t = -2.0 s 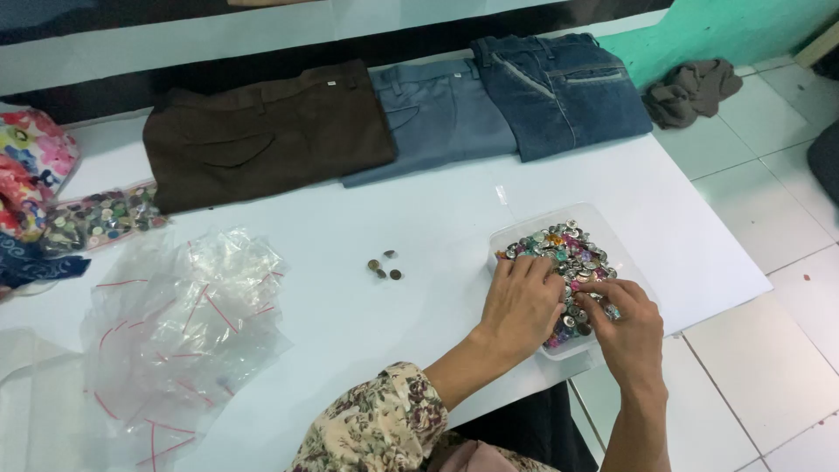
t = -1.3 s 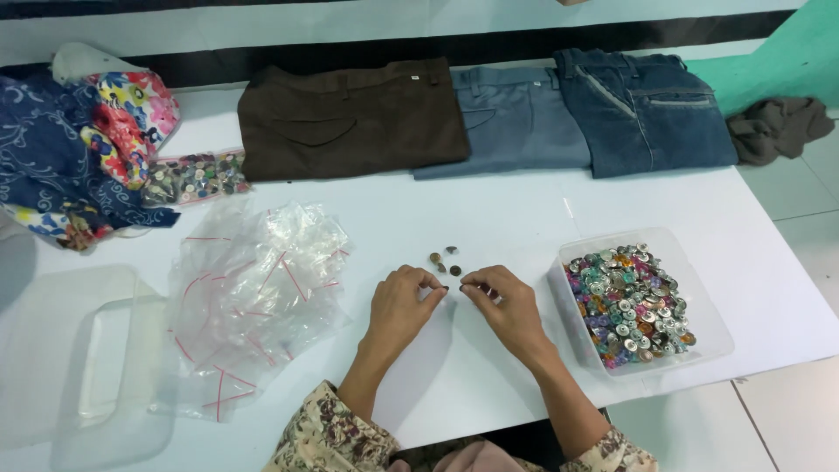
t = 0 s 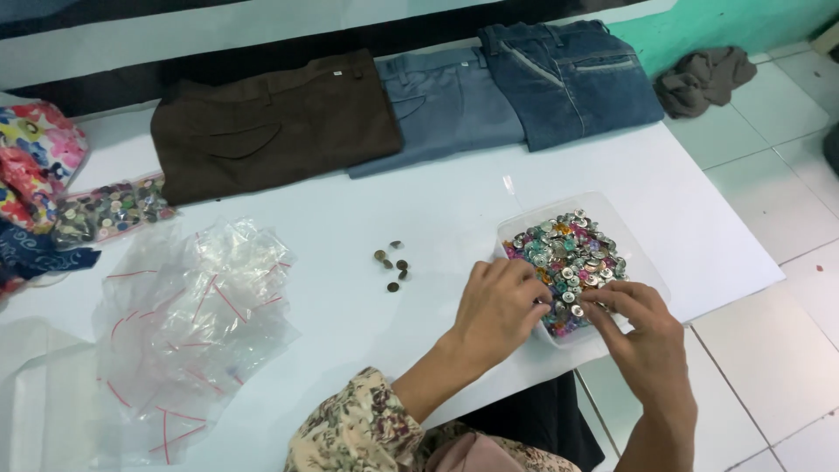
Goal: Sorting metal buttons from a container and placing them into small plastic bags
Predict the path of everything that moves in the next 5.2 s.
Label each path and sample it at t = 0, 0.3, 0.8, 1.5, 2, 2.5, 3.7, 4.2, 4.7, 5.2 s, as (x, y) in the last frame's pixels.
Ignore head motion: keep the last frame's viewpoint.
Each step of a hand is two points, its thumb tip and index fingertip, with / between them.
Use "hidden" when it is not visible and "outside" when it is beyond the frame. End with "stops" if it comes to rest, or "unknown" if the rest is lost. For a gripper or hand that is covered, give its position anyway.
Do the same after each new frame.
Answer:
dark metal button: hidden hidden hidden (443, 298) (401, 301) hidden (394, 296) stops
dark metal button: hidden hidden hidden (473, 299) (415, 296) hidden (415, 295) stops
dark metal button: hidden hidden hidden hidden hidden hidden hidden (500, 308) (407, 324) (405, 319)
dark metal button: hidden hidden hidden hidden hidden hidden hidden (560, 280) (421, 310) (418, 313)
left hand: (546, 308)/(547, 298) (559, 308)/(558, 307) (556, 305)/(554, 303) (436, 301)/(432, 303) (395, 306)/(391, 305) (414, 288)/(411, 278) (562, 297)/(565, 298) (502, 309)/(497, 303) (399, 322)/(406, 323) (397, 315)/(408, 315)
right hand: (584, 311)/(583, 296) (580, 310)/(580, 303) (575, 317)/(578, 309) (482, 299)/(476, 289) (420, 291)/(418, 289) (439, 304)/(433, 288) (584, 302)/(577, 282) (567, 293)/(571, 277) (424, 311)/(421, 306) (420, 315)/(417, 306)

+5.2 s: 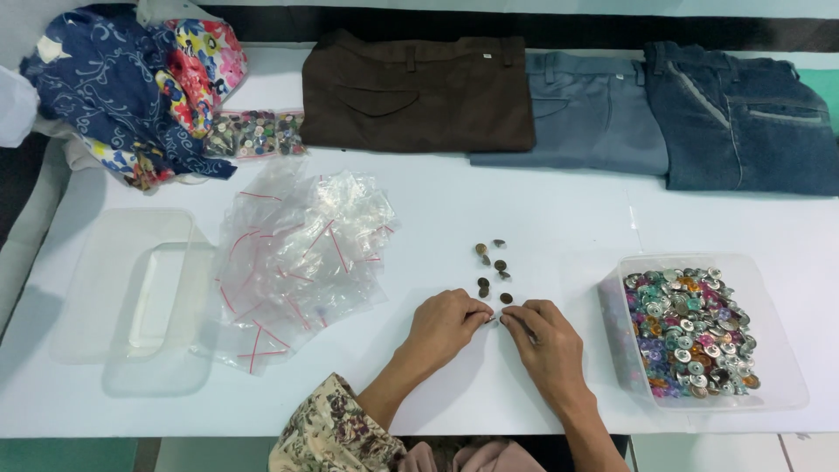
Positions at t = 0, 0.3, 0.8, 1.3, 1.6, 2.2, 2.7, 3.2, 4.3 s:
small clear zip bag: hidden hidden hidden hidden hidden (353, 252) (406, 255) (415, 270) (439, 257)
pile of clear zip bags: (302, 262) (302, 262) (302, 262) (302, 262) (302, 262) (302, 262) (303, 249) (328, 215) (321, 227)
left hand: (484, 312)/(492, 315) (485, 312)/(491, 311) (481, 310)/(487, 306) (365, 309)/(370, 298) (302, 338)/(308, 328) (313, 329)/(320, 319) (301, 246)/(257, 224) (316, 225)/(270, 197) (400, 279)/(387, 237)
right hand: (508, 320)/(506, 309) (507, 319)/(506, 310) (517, 315)/(512, 301) (434, 289)/(426, 278) (339, 292)/(334, 260) (362, 273)/(352, 262) (429, 280)/(423, 266) (430, 286)/(422, 274) (463, 270)/(447, 273)

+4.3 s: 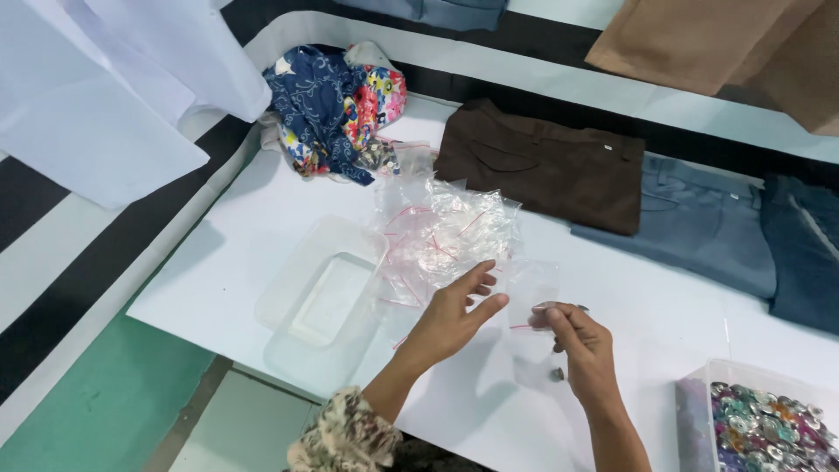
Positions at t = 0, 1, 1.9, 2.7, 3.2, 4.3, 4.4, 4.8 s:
small clear zip bag: (532, 296) (583, 301) (584, 306) (578, 305) (577, 303) (571, 306) (566, 311) (558, 303)
left hand: (504, 297)/(495, 264) (573, 293)/(571, 295) (574, 301)/(567, 302) (567, 302)/(572, 294) (564, 301)/(565, 295) (582, 340)/(582, 278) (576, 341)/(582, 294) (567, 330)/(574, 290)
right hand: (552, 313)/(535, 313) (594, 300)/(597, 276) (583, 306)/(598, 304) (577, 305)/(585, 302) (572, 307)/(578, 307) (583, 315)/(580, 324) (580, 318)/(577, 327) (590, 311)/(577, 304)

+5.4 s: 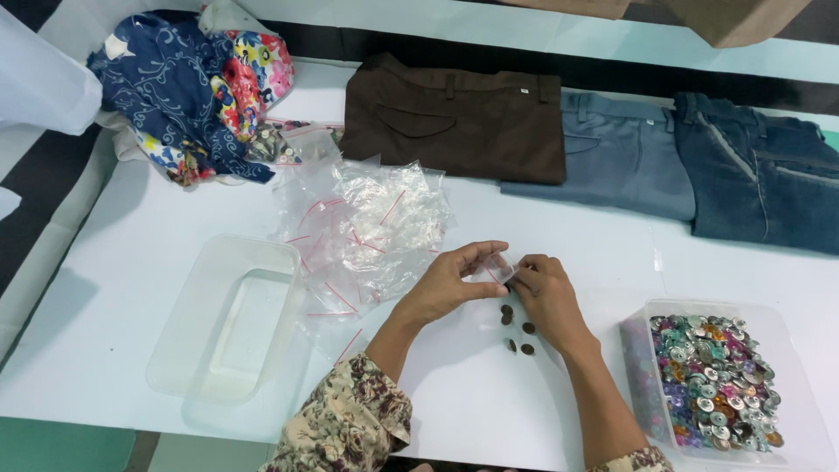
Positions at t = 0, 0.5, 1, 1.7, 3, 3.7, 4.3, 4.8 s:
small clear zip bag: (494, 269) (495, 270) (495, 275) (494, 268) (500, 277) (478, 247) (491, 262) (495, 273)
dark metal button: (506, 309) (506, 309) (506, 309) (506, 309) hidden (506, 306) (530, 266) hidden
left hand: (507, 298)/(506, 246) (509, 300)/(505, 248) (512, 306)/(511, 252) (509, 291)/(506, 244) (518, 306)/(514, 253) (492, 265)/(483, 219) (504, 288)/(499, 233) (511, 297)/(510, 245)
right hand: (515, 285)/(510, 279) (539, 264)/(530, 254) (523, 272)/(512, 262) (500, 297)/(505, 291) (528, 277)/(519, 263) (508, 318)/(505, 296) (537, 269)/(530, 258) (519, 280)/(513, 272)

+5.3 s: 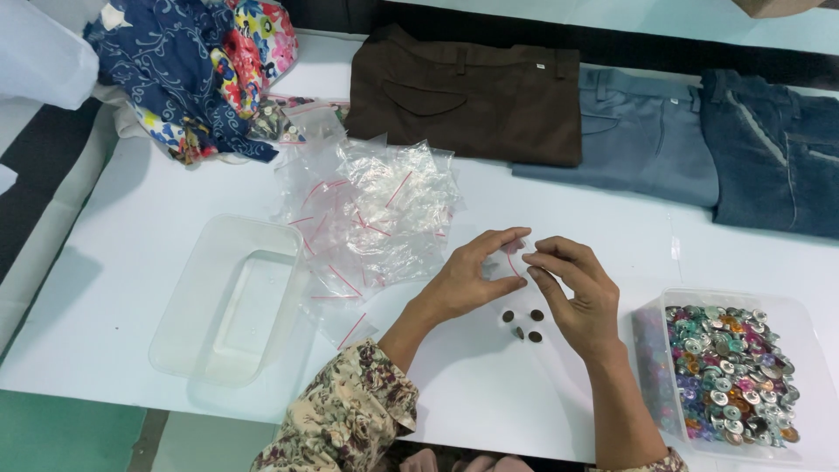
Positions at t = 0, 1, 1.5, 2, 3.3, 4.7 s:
small clear zip bag: (509, 260) (495, 237) (513, 259) (514, 264) (518, 259) (500, 259)
dark metal button: (507, 316) (509, 299) (552, 261) hidden hidden hidden
dark metal button: (519, 333) (519, 333) (519, 333) (519, 333) (551, 267) hidden
dark metal button: (535, 337) (535, 337) (535, 337) (535, 337) (557, 271) hidden
left hand: (523, 285)/(524, 231) (510, 264)/(504, 208) (527, 284)/(526, 228) (530, 289)/(531, 234) (527, 286)/(528, 231) (488, 246)/(519, 212)
right hand: (535, 266)/(527, 255) (512, 305)/(506, 299) (556, 264)/(554, 256) (539, 269)/(538, 258) (550, 273)/(553, 260) (544, 265)/(549, 239)

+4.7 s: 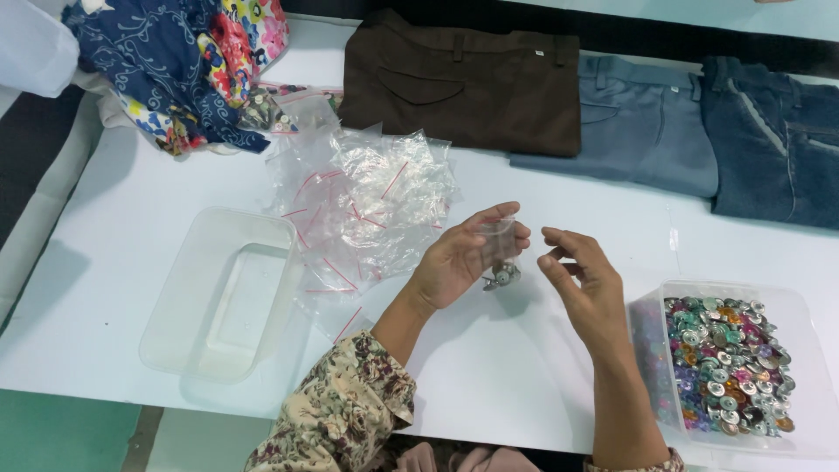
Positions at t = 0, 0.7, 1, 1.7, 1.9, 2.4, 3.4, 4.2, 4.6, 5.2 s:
small clear zip bag: (497, 253) (543, 232) (529, 238) (536, 238) (538, 244) (539, 250) (539, 253) (530, 257) (526, 251) (524, 252)
left hand: (485, 239)/(516, 204) (526, 266)/(528, 240) (523, 258)/(522, 245) (522, 249)/(520, 249) (524, 251)/(522, 252) (525, 266)/(522, 263) (531, 265)/(525, 264) (534, 259)/(530, 249) (526, 249)/(522, 246) (531, 250)/(527, 245)
right hand: (542, 258)/(547, 232) (543, 252)/(538, 254) (538, 252)/(538, 253) (526, 255)/(525, 261) (532, 254)/(532, 262) (544, 249)/(542, 252) (535, 252)/(534, 255) (531, 255)/(534, 264) (515, 266)/(519, 257) (528, 260)/(526, 258)

